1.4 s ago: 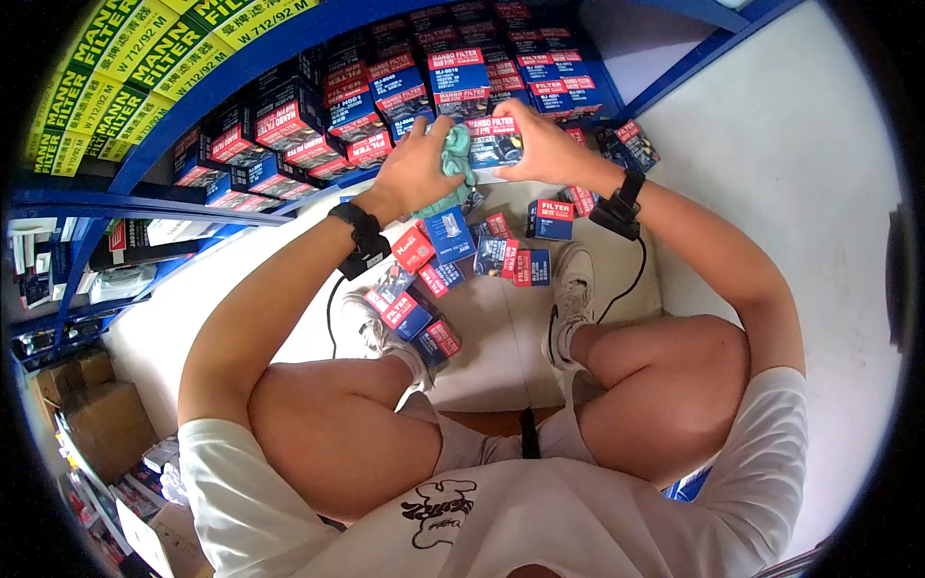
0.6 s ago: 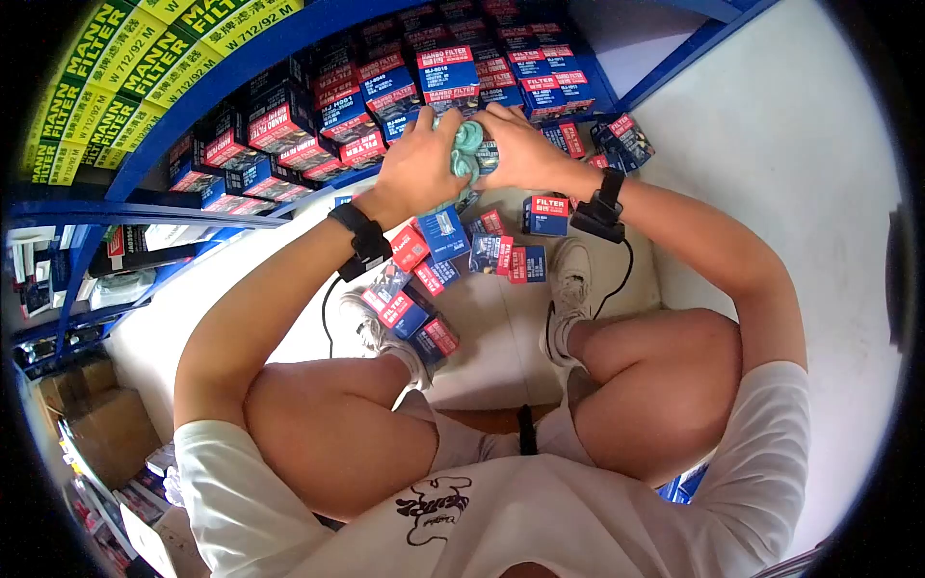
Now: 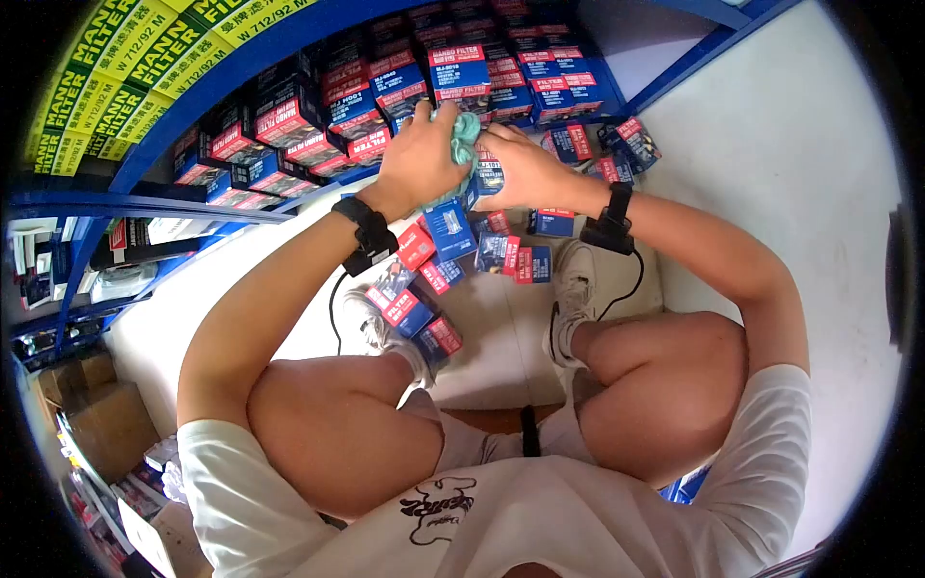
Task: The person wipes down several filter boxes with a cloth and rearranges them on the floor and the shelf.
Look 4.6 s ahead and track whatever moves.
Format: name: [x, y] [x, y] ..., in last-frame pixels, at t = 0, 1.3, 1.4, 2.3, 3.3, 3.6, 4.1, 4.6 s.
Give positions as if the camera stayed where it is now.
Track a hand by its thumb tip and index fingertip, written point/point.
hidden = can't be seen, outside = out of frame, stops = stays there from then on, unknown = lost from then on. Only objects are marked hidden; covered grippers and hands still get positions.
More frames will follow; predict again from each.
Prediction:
teal cloth: [464, 140] [470, 155] [471, 152] [444, 146] [474, 161] [465, 147] [445, 157] [475, 165]
left hand: [460, 159]/[452, 107] [467, 174]/[462, 120] [468, 171]/[463, 118] [443, 163]/[435, 111] [469, 183]/[467, 131] [464, 164]/[455, 112] [442, 177]/[436, 127] [470, 182]/[468, 128]
right hand: [479, 204]/[469, 138] [490, 187]/[476, 126] [487, 183]/[475, 121] [506, 189]/[473, 132] [483, 204]/[470, 136] [484, 208]/[473, 136] [506, 173]/[494, 120] [495, 184]/[488, 124]

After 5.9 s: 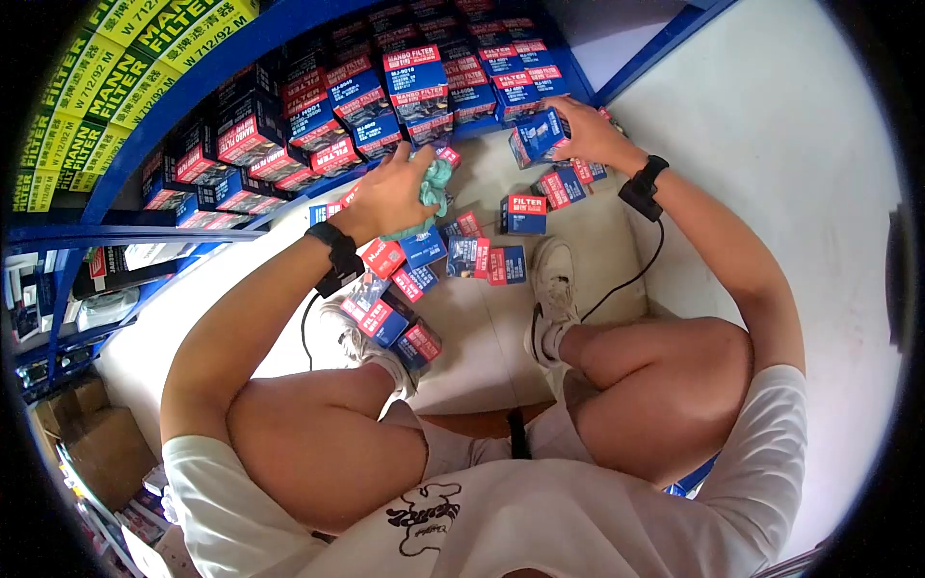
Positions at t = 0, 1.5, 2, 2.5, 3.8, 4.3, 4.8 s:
blue and red filter box: [539, 136] [558, 104] [561, 104] [562, 100] stops
right hand: [556, 150]/[544, 103] [568, 116]/[578, 122] [557, 133]/[554, 134] [558, 133]/[556, 132] [547, 106]/[572, 109] stops

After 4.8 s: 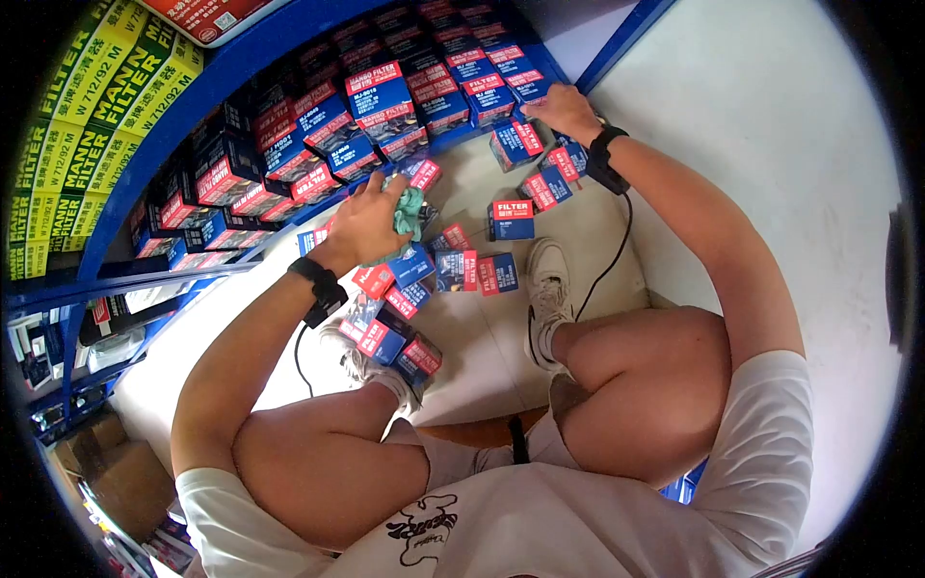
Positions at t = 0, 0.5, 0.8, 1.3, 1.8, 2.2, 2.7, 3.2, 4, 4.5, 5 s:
teal cloth: [408, 211] [407, 211] [407, 211] [407, 210] [396, 209] [356, 203] [330, 219] [331, 220] [360, 209] [399, 198] [426, 203]
blue and red filter box: hidden hidden hidden hidden hidden [409, 207] [409, 207] [406, 208] [477, 192] [487, 205] [456, 185]
left hand: [403, 229]/[401, 181] [401, 231]/[401, 181] [402, 230]/[403, 182] [402, 232]/[403, 182] [391, 229]/[390, 181] [359, 225]/[346, 173] [332, 239]/[317, 189] [333, 239]/[318, 193] [359, 231]/[348, 182] [394, 218]/[391, 169] [421, 223]/[418, 168]
right hand: [522, 106]/[547, 98] [541, 117]/[538, 114] [540, 116]/[532, 106] [542, 121]/[522, 98] [525, 139]/[525, 136] [483, 168]/[477, 167] [440, 208]/[407, 205] [434, 210]/[399, 196] [495, 203]/[476, 166] [506, 222]/[480, 185] [463, 212]/[444, 152]

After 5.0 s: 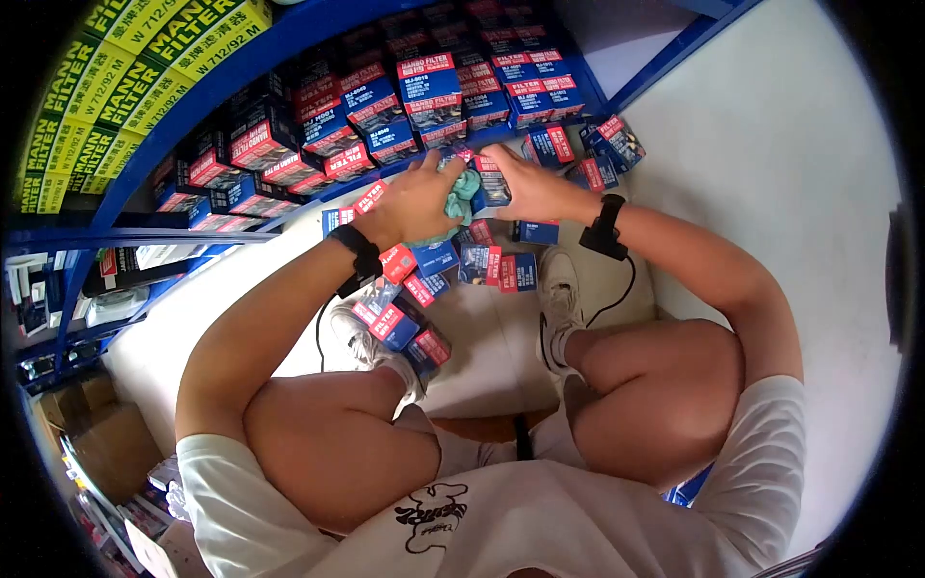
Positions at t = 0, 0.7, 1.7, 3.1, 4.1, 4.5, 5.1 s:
teal cloth: [461, 197] [463, 178] [435, 174] [449, 171] [422, 165] [436, 176] [418, 175]
blue and red filter box: [490, 184] [480, 177] [470, 147] [477, 165] [458, 166] [466, 169] [456, 159]
left hand: [453, 215]/[458, 162] [452, 194]/[453, 140] [428, 197]/[425, 142] [445, 193]/[444, 136] [421, 177]/[415, 125] [432, 193]/[437, 136] [417, 194]/[414, 140]
right hand: [495, 210]/[484, 150] [470, 207]/[458, 136] [478, 175]/[471, 111] [471, 194]/[446, 130] [457, 205]/[441, 138] [457, 191]/[447, 128] [462, 182]/[445, 120]

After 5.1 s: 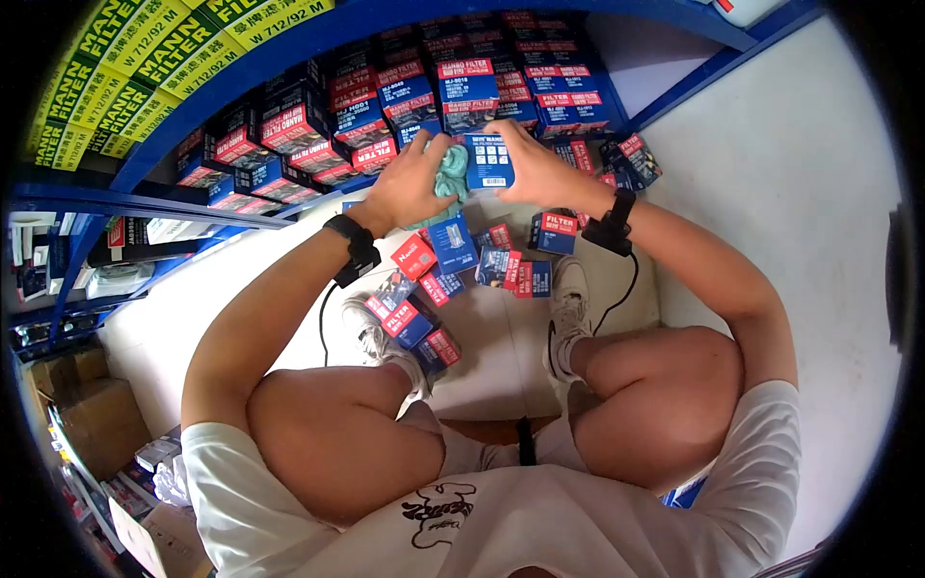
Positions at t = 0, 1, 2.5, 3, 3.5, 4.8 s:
teal cloth: [452, 173] [407, 176] [472, 184] [443, 175] [449, 185] [485, 177]
blue and red filter box: [488, 162] [454, 218] [491, 188] [495, 175] [491, 166] [530, 183]
left hand: [450, 191]/[452, 139] [404, 192]/[400, 144] [464, 201]/[472, 149] [438, 195]/[437, 143] [447, 201]/[453, 149] [481, 190]/[484, 140]
right hand: [495, 184]/[484, 123] [483, 216]/[424, 217] [476, 206]/[471, 148] [501, 196]/[497, 144] [506, 188]/[500, 136] [538, 215]/[527, 149]

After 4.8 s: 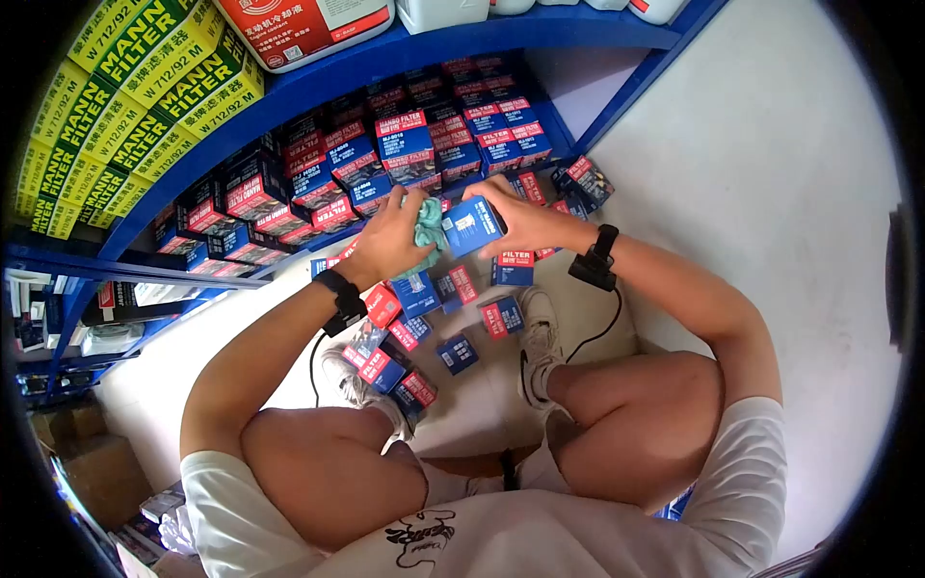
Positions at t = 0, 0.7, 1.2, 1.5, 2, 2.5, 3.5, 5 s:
teal cloth: [429, 225] [443, 237] [437, 236] [450, 231] [451, 229] [413, 222] [415, 223] [421, 233]
blue and red filter box: [471, 225] [472, 224] [468, 218] [468, 232] [468, 230] [455, 208] [504, 199] [537, 151]
left hand: [427, 239]/[423, 191] [439, 250]/[444, 203] [435, 251]/[439, 203] [443, 245]/[445, 194] [447, 246]/[444, 192] [413, 240]/[403, 192] [415, 239]/[405, 190] [420, 251]/[417, 200]
right hand: [482, 255]/[465, 193] [485, 248]/[457, 192] [477, 241]/[458, 185] [465, 242]/[440, 183] [466, 244]/[434, 172] [471, 226]/[458, 173] [505, 208]/[510, 173] [518, 164]/[548, 154]

